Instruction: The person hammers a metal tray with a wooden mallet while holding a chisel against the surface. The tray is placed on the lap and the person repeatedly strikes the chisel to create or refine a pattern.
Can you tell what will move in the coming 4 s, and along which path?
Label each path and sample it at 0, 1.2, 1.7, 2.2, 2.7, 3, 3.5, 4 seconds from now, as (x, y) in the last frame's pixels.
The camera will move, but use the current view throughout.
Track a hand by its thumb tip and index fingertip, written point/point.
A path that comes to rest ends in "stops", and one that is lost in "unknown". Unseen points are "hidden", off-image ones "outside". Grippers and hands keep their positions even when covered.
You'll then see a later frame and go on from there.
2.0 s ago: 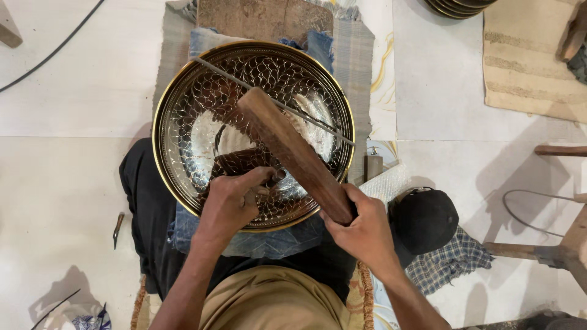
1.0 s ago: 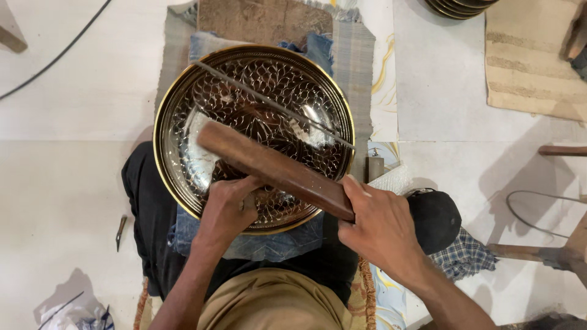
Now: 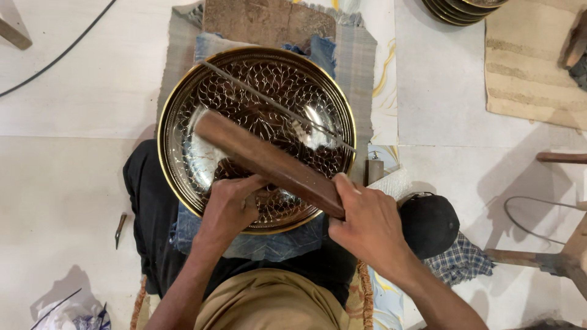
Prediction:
wooden mallet stick: (272, 166) (285, 135) (266, 165) (265, 142) (261, 151) (264, 158) (264, 156) (300, 158)
small metal chisel: (268, 188) (271, 177) (271, 180) (270, 182) (265, 185) (267, 182) (270, 177) (273, 172)
right hand: (337, 214)/(337, 190) (323, 199)/(328, 177) (340, 212)/(337, 184) (331, 204)/(333, 179) (332, 207)/(336, 183) (336, 212)/(334, 182) (333, 213)/(332, 187) (309, 225)/(317, 207)

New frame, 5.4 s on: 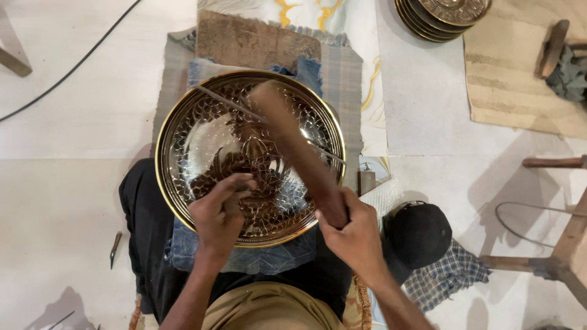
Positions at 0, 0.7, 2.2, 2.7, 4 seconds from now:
wooden mallet stick: (301, 156) (398, 143) (264, 180) (252, 185) (251, 194)
small metal chisel: (248, 188) (162, 158) (263, 216) (263, 217) (259, 219)
left hand: (234, 187)/(247, 175) (185, 156)/(176, 145) (253, 226)/(264, 204) (251, 228)/(261, 204) (246, 229)/(257, 202)
right hand: (318, 213)/(329, 196) (349, 197)/(357, 188) (354, 217)/(346, 196) (346, 219)/(340, 200) (336, 224)/(329, 199)

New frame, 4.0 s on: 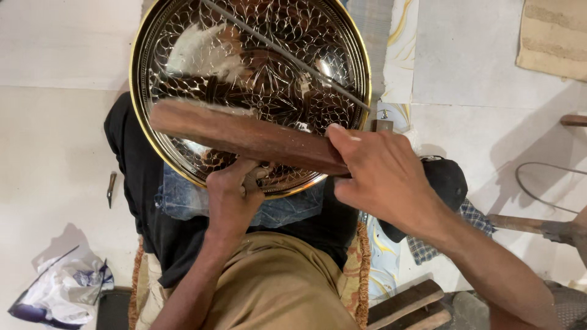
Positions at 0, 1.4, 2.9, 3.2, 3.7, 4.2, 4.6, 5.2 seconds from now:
wooden mallet stick: (255, 139) (251, 116) (258, 106) (260, 125) (259, 104) (278, 94) (277, 125) (293, 130)
right hand: (348, 177)/(343, 150) (337, 175)/(340, 149) (334, 176)/(339, 153) (338, 179)/(339, 151) (331, 178)/(331, 157) (337, 169)/(347, 152) (338, 190)/(342, 160) (335, 193)/(339, 173)

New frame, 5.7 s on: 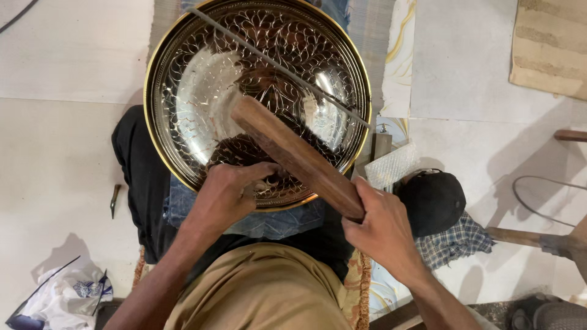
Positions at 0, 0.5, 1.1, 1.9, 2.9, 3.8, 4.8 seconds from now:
wooden mallet stick: (300, 159) (331, 143) (319, 150) (291, 151) (289, 110) (258, 133) (277, 128)
small metal chisel: (273, 177) (279, 176) (276, 175) (271, 174) (267, 171) (261, 173) (267, 171)
left hand: (248, 193)/(276, 163) (249, 192)/(280, 164) (251, 187)/(277, 166) (246, 191)/(270, 164) (242, 186)/(265, 160) (242, 182)/(264, 160) (241, 189)/(266, 160)
right hand: (343, 217)/(346, 185) (338, 208)/(347, 185) (340, 210)/(349, 193) (342, 210)/(345, 190) (333, 185)/(339, 170) (322, 195)/(328, 173) (329, 194)/(332, 175)

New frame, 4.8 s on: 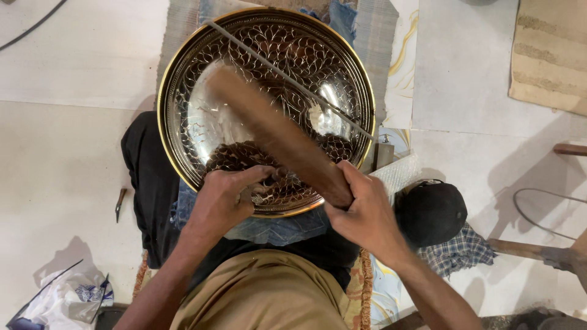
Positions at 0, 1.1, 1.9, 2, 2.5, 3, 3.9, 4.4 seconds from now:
wooden mallet stick: (282, 137) (304, 145) (338, 191) (340, 192) (391, 162) (318, 164) (367, 165) (337, 168)
small metal chisel: (271, 179) (275, 178) (280, 167) (288, 172) (285, 179) (279, 180) (286, 179) (284, 181)
left hand: (245, 196)/(270, 167) (247, 195)/(272, 167) (259, 178)/(282, 152) (255, 182)/(288, 159) (251, 185)/(285, 167) stops
right hand: (332, 202)/(335, 184) (331, 207)/(339, 192) (312, 244)/(324, 235) (311, 243)/(323, 236) (332, 211)/(339, 208) (332, 216)/(340, 203) (329, 217)/(339, 210) (332, 214)/(342, 202)

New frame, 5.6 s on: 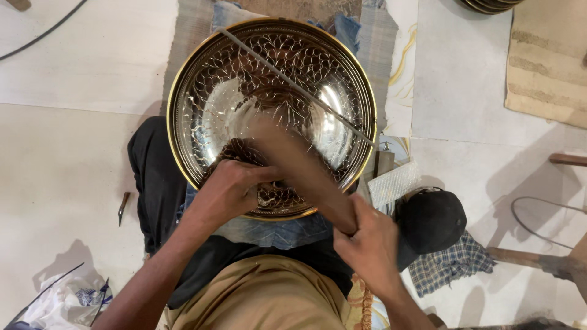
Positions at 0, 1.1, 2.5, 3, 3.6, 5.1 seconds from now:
wooden mallet stick: (305, 174) (309, 181) (277, 160) (281, 157) (291, 165) (311, 165)
small metal chisel: (279, 183) (282, 186) hidden (271, 181) (274, 185) (251, 176)
left hand: (249, 191)/(284, 172) (249, 190)/(285, 177) (250, 191)/(275, 170) (250, 192)/(276, 169) (250, 190)/(274, 173) (257, 176)/(273, 159)
right hand: (337, 222)/(345, 203) (337, 231)/(346, 210) (333, 214)/(339, 195) (335, 214)/(340, 179) (342, 222)/(347, 200) (318, 223)/(329, 209)

